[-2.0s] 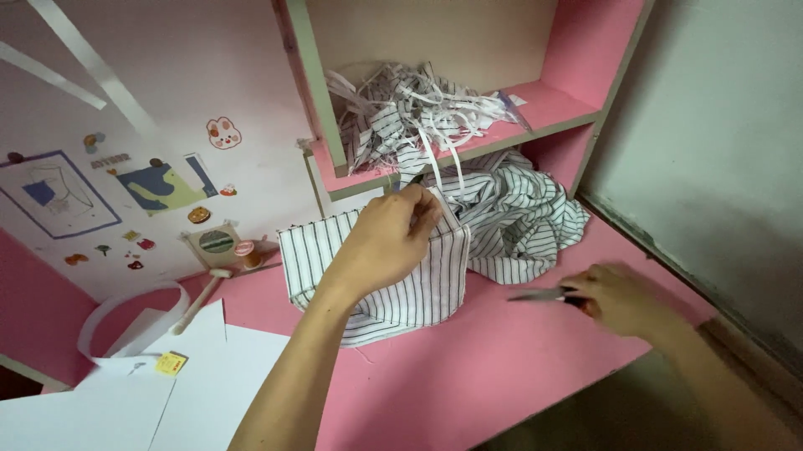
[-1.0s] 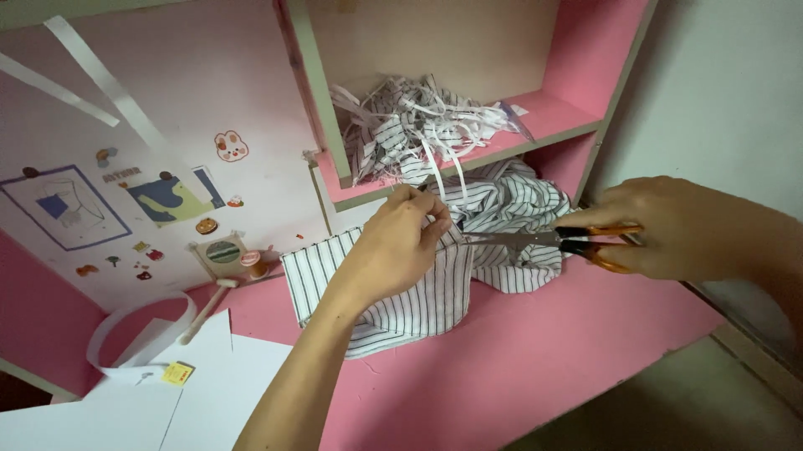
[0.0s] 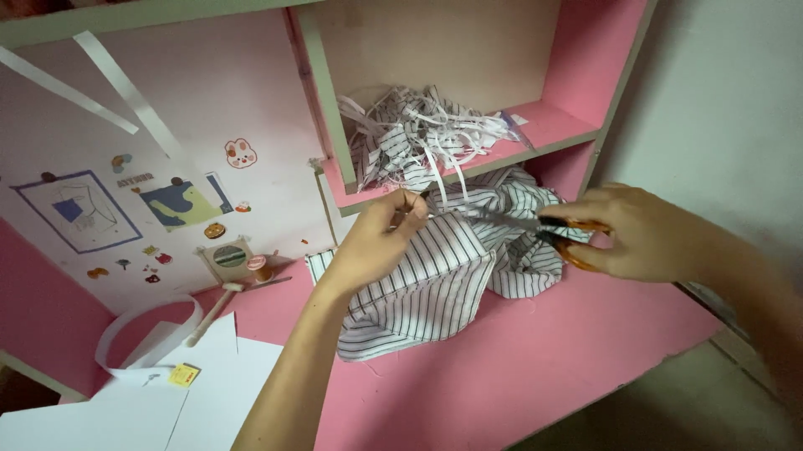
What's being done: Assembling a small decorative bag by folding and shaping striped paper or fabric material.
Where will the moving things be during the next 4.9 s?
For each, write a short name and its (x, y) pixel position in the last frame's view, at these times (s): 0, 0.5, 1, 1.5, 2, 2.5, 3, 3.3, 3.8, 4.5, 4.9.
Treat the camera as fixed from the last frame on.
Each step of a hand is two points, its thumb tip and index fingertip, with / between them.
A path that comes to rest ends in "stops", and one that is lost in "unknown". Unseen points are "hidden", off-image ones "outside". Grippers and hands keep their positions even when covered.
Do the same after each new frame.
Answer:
striped fabric bag: (412, 288) (406, 285) (390, 280) (390, 280) (309, 326) (300, 345) (317, 345) (292, 339) (292, 338) (271, 362) (271, 362)
orange-handled scissors: (542, 229) (484, 263) (478, 257) (469, 259) (561, 306) (571, 305) stops
needle with white thread: hidden hidden hidden hidden hidden (469, 305) (471, 295) (472, 287) (475, 270) (419, 314) (420, 337)
left hand: (424, 204)/(422, 222) (432, 194)/(438, 201) (384, 72)/(388, 58) (447, 267)/(459, 179) (267, 251)/(268, 233) (205, 296)/(209, 295) (216, 285)/(220, 285) (195, 301)/(210, 298) (216, 304)/(194, 286) (278, 337)/(283, 367) (177, 380)/(154, 417)
right hand: (566, 252)/(535, 214) (475, 281)/(487, 251) (471, 278)/(476, 243) (462, 280)/(462, 241) (575, 324)/(566, 312) (511, 295)/(509, 292) (520, 299)/(526, 303) (504, 283)/(504, 279) (487, 257)/(481, 251) (566, 226)/(572, 243) (573, 268)/(568, 260)

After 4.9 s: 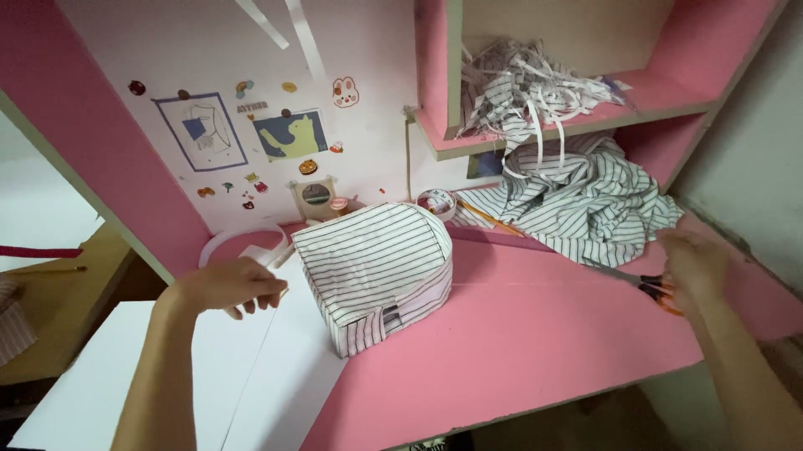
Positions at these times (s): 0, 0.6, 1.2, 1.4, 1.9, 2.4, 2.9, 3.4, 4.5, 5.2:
striped fabric bag: (376, 273) (380, 273) (383, 207) (402, 216) (417, 220) (404, 167) (408, 193) (408, 195) (413, 227) (412, 215)
needle with white thread: (502, 283) hidden hidden hidden hidden hidden (414, 183) hidden hidden (411, 189)
left hand: (287, 284)/(268, 312) (320, 228)/(315, 226) (365, 178)/(372, 170) (386, 187)/(373, 149) (391, 198)/(391, 157) (394, 194)/(382, 157) (395, 183)/(395, 149) (403, 189)/(403, 155) (407, 186)/(405, 167) (409, 183)/(404, 157)
right hand: (666, 239)/(660, 233) (566, 201)/(570, 194) (402, 187)/(404, 164) (402, 192)/(400, 177) (410, 197)/(407, 198) (409, 192)/(401, 177) (414, 177)/(414, 171) (410, 181)/(404, 173) (410, 186)/(408, 191) (416, 186)/(410, 178)

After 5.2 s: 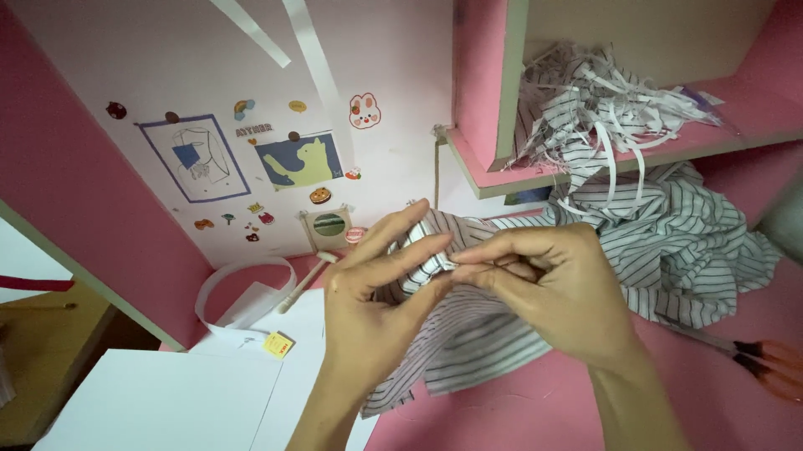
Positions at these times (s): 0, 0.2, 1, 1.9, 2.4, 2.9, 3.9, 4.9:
striped fabric bag: (458, 319) (454, 306) (451, 333) (463, 351) (452, 353) (455, 352) (453, 354) (448, 345)
needle with white thread: (452, 264) (454, 259) hidden (463, 256) (448, 259) (453, 246) (432, 247) (432, 252)
left hand: (454, 271)/(449, 235) (452, 267)/(441, 235) (442, 266)/(445, 246) (453, 274)/(455, 251) (433, 268)/(436, 254) (422, 262)/(433, 264) (416, 252)/(430, 243) (425, 260)/(424, 243)
right hand: (462, 269)/(454, 258) (462, 263)/(460, 251) (464, 262)/(453, 257) (465, 262)/(457, 256) (447, 263)/(441, 260) (478, 258)/(460, 242) (458, 275)/(434, 255) (465, 280)/(432, 258)

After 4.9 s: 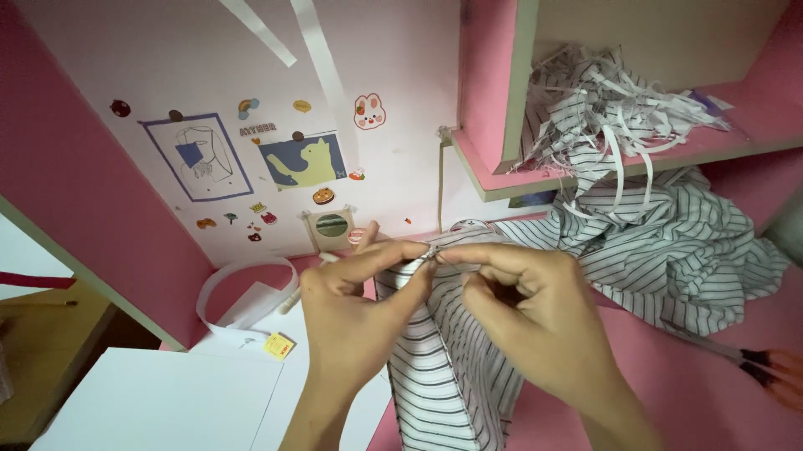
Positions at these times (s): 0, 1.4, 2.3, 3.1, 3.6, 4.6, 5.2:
striped fabric bag: (452, 351) (462, 345) (427, 277) (443, 311) (439, 323) (422, 329) (405, 341)
left hand: (428, 264)/(428, 246) (442, 270)/(443, 269) (437, 264)/(433, 281) (446, 268)/(445, 285) (418, 255)/(420, 272) (408, 257)/(411, 265) (387, 250)/(396, 244)
right hand: (469, 285)/(435, 261) (463, 271)/(453, 281) (445, 264)/(440, 280) (449, 250)/(455, 284) (443, 272)/(430, 285) (433, 269)/(432, 294) (460, 266)/(434, 296)

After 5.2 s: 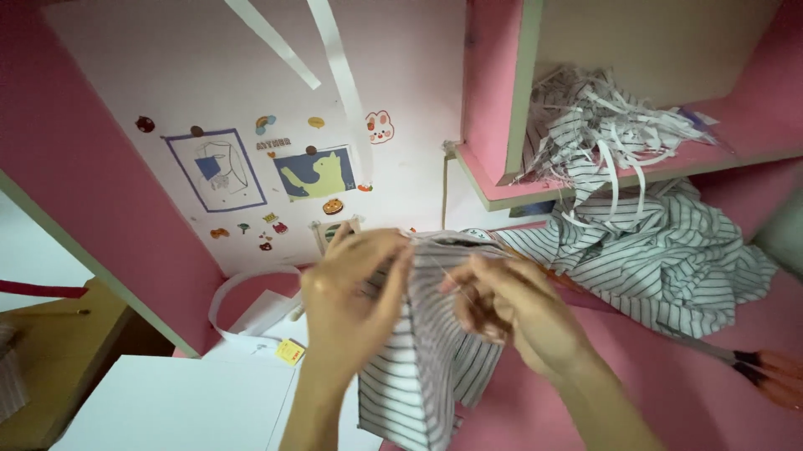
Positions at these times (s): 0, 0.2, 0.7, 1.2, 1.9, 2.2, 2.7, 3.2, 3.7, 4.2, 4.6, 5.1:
striped fabric bag: (427, 336) (413, 330) (380, 343) (426, 349) (388, 367) (384, 357) (394, 364) (437, 361) (463, 330) (469, 307) (483, 314) (459, 290)
needle with white thread: (442, 271) (494, 315) (583, 303) (452, 274) (730, 232) hidden hidden hidden hidden hidden hidden hidden
left hand: (408, 253)/(416, 248) (354, 231)/(360, 221) (364, 260)/(366, 255) (449, 308)/(446, 240) (359, 314)/(371, 223) (339, 313)/(344, 222) (363, 313)/(360, 206) (442, 315)/(395, 205) (451, 276)/(429, 201) (390, 255)/(388, 194) (459, 300)/(450, 239) (382, 277)/(368, 199)
right hand: (472, 269)/(448, 297) (502, 322)/(488, 353) (585, 318)/(586, 313) (458, 260)/(448, 258) (747, 210)/(754, 225) (751, 299)/(749, 299) (656, 273)/(670, 271) (438, 269)/(435, 267) (459, 252)/(451, 237) (457, 251)/(443, 247) (505, 235)/(505, 223) (547, 187)/(548, 188)

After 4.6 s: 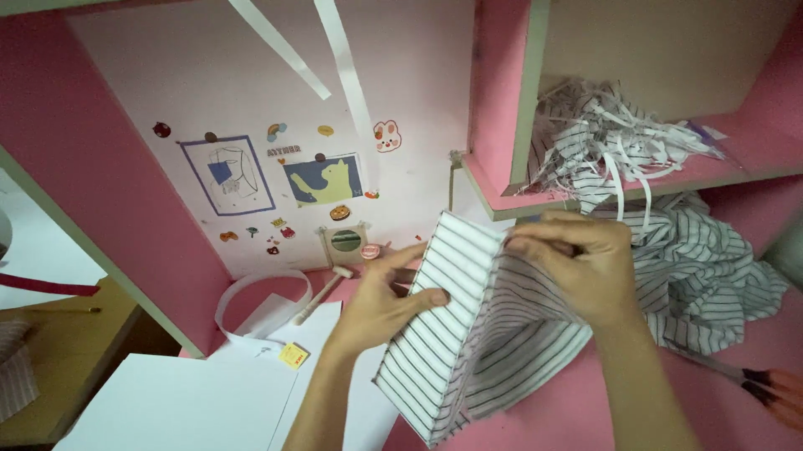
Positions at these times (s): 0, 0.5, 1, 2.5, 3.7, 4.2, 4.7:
striped fabric bag: (483, 319) (460, 294) (444, 297) (422, 296) (424, 298) (414, 303) (407, 298)
needle with white thread: hidden hidden (533, 301) hidden (523, 353) hidden hidden
left hand: (460, 304)/(452, 244) (383, 279)/(372, 203) (392, 325)/(414, 273) (357, 255)/(363, 241) (404, 269)/(394, 265) (374, 295)/(376, 263) (353, 314)/(337, 262)
right hand: (506, 242)/(506, 230) (550, 195)/(550, 196) (532, 215)/(533, 184) (455, 264)/(460, 228) (474, 240)/(469, 242) (466, 282)/(466, 268) (454, 279)/(464, 211)

